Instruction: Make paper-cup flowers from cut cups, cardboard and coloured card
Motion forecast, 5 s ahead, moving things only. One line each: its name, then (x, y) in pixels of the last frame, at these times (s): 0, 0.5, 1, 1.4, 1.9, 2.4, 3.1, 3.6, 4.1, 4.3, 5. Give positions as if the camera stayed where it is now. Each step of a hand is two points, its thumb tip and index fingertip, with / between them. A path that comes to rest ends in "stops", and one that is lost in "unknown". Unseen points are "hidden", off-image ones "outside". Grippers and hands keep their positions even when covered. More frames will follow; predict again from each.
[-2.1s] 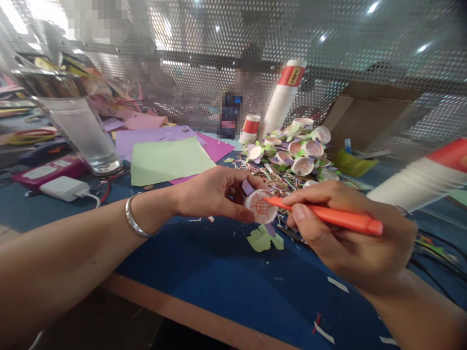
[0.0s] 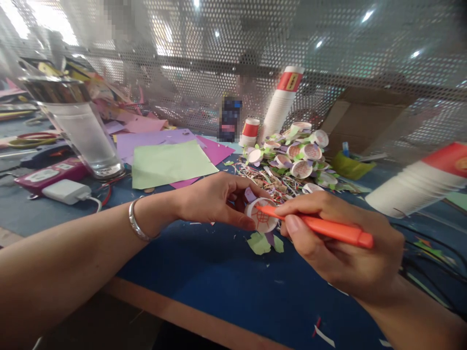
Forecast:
cut paper cup base with orange pattern and purple tabs: (263, 215) (263, 213) (263, 212) (262, 210) (263, 205) (265, 205) (265, 200) (265, 195) (266, 195) (266, 194) (263, 189)
orange marker pen: (316, 225) (317, 227) (314, 229) (320, 226) (320, 227) (317, 228) (322, 226) (322, 226) (324, 225) (327, 225) (339, 220)
left hand: (261, 232)/(273, 206) (262, 229)/(274, 206) (264, 230)/(272, 207) (261, 228)/(271, 201) (260, 224)/(270, 197) (262, 225)/(272, 195) (266, 222)/(271, 186) (265, 217)/(266, 183) (267, 217)/(268, 183) (267, 218)/(269, 184) (264, 209)/(265, 175)
right hand: (291, 216)/(277, 217) (289, 219)/(277, 222) (287, 222)/(276, 227) (291, 217)/(281, 218) (288, 219)/(280, 220) (287, 220)/(279, 224) (294, 217)/(286, 219) (292, 218)/(286, 220) (296, 218)/(287, 220) (297, 219)/(288, 219) (305, 213)/(298, 211)

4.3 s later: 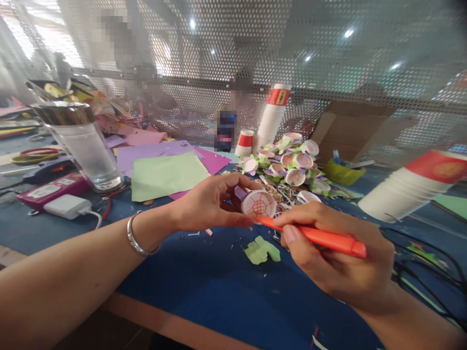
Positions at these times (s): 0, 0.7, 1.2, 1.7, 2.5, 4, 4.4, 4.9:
orange marker pen: (312, 234) (323, 230) (315, 230) (317, 232) (315, 230) (320, 230) stops
left hand: (260, 229)/(262, 195) (257, 220)/(258, 187) (258, 222)/(259, 188) (256, 222)/(261, 188) (255, 224)/(265, 188) (253, 221)/(266, 186) stops
right hand: (287, 229)/(278, 230) (294, 223)/(286, 222) (288, 222)/(281, 222) (288, 225)/(280, 224) (290, 220)/(281, 220) (293, 222)/(285, 222) (295, 218)/(289, 220) (292, 216)/(284, 219)

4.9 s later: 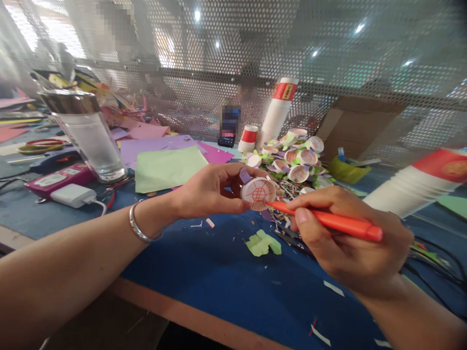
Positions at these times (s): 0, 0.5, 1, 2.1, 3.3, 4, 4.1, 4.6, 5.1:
cut paper cup base with orange pattern and purple tabs: (258, 193) (258, 193) (259, 197) (259, 198) (259, 196) (265, 208) (265, 207) (267, 209) (258, 192)
orange marker pen: (325, 219) (327, 218) (328, 219) (333, 218) (316, 223) (328, 219) (331, 219) (332, 231) (293, 220)
left hand: (256, 211)/(268, 180) (257, 212)/(267, 178) (256, 215)/(270, 186) (256, 217)/(267, 185) (263, 217)/(267, 183) (267, 228)/(273, 196) (265, 227)/(273, 194) (265, 232)/(276, 199) (255, 209)/(258, 174)
right hand: (296, 208)/(289, 211) (300, 207)/(293, 211) (301, 207)/(295, 211) (301, 206)/(297, 205) (290, 214)/(281, 218) (300, 208)/(291, 203) (301, 206)/(293, 202) (300, 219)/(286, 221) unknown

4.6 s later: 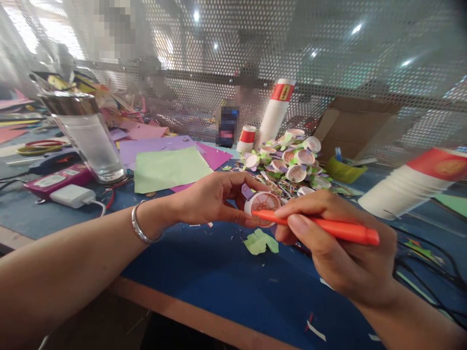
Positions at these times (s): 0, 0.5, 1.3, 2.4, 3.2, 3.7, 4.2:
cut paper cup base with orange pattern and purple tabs: (263, 208) (254, 191) (221, 234) (235, 222) (228, 208) (244, 179) (257, 189)
orange marker pen: (317, 226) (285, 217) (262, 210) (253, 218) stops
blue hot glue gun: hidden hidden (362, 232) hidden (359, 224) (418, 202) (380, 173)
left hand: (261, 230)/(272, 198) (251, 208)/(255, 174) (217, 239)/(242, 211) (236, 226)/(247, 216) (230, 212)/(231, 207) (248, 181)/(248, 174) (266, 190)/(258, 181)

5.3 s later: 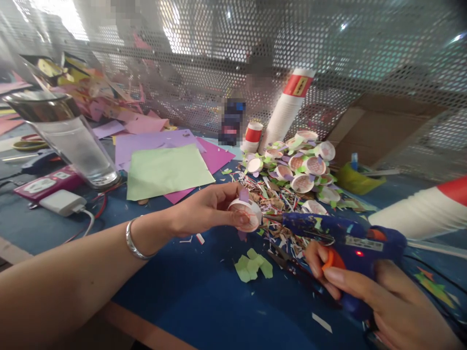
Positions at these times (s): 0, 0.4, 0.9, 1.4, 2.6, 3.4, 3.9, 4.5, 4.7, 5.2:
cut paper cup base with orange pattern and purple tabs: (245, 215) (244, 218) (245, 219) (244, 219) (246, 212) (245, 213) (244, 213) (243, 211) (242, 206) (243, 211)
blue hot glue gun: hidden (356, 249) (359, 252) (357, 252) (359, 252) (359, 256) (358, 256) (369, 242) (380, 235) (419, 255)
left hand: (254, 221)/(247, 212) (255, 225)/(248, 216) (257, 226)/(246, 216) (256, 227)/(246, 218) (250, 221)/(246, 206) (250, 221)/(245, 206) (251, 220)/(243, 205) (246, 214)/(245, 203) (240, 210)/(243, 203) (242, 213)/(244, 207)

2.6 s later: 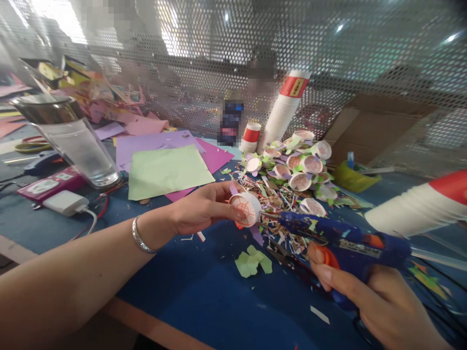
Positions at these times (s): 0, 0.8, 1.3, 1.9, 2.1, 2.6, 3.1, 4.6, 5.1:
cut paper cup base with orange pattern and purple tabs: (245, 209) (245, 210) (244, 210) (243, 208) (241, 203) (243, 208) (241, 203) (244, 218) (246, 224)
blue hot glue gun: (353, 245) (354, 249) (353, 249) (362, 235) (372, 228) (411, 248) hidden (389, 273) (389, 273)
left hand: (250, 217)/(245, 204) (250, 217)/(245, 204) (251, 217)/(242, 202) (246, 211)/(245, 201) (239, 207)/(242, 200) (242, 210)/(243, 205) (242, 205)/(241, 200) (246, 219)/(252, 215) (252, 227)/(253, 224)
right hand: (318, 259)/(327, 288) (312, 264)/(307, 272) (313, 261)/(306, 270) (322, 252)/(338, 289) (341, 237)/(358, 268) (379, 240)/(390, 259) (335, 254)/(335, 254) (267, 243)/(269, 246) (260, 241)/(265, 246)

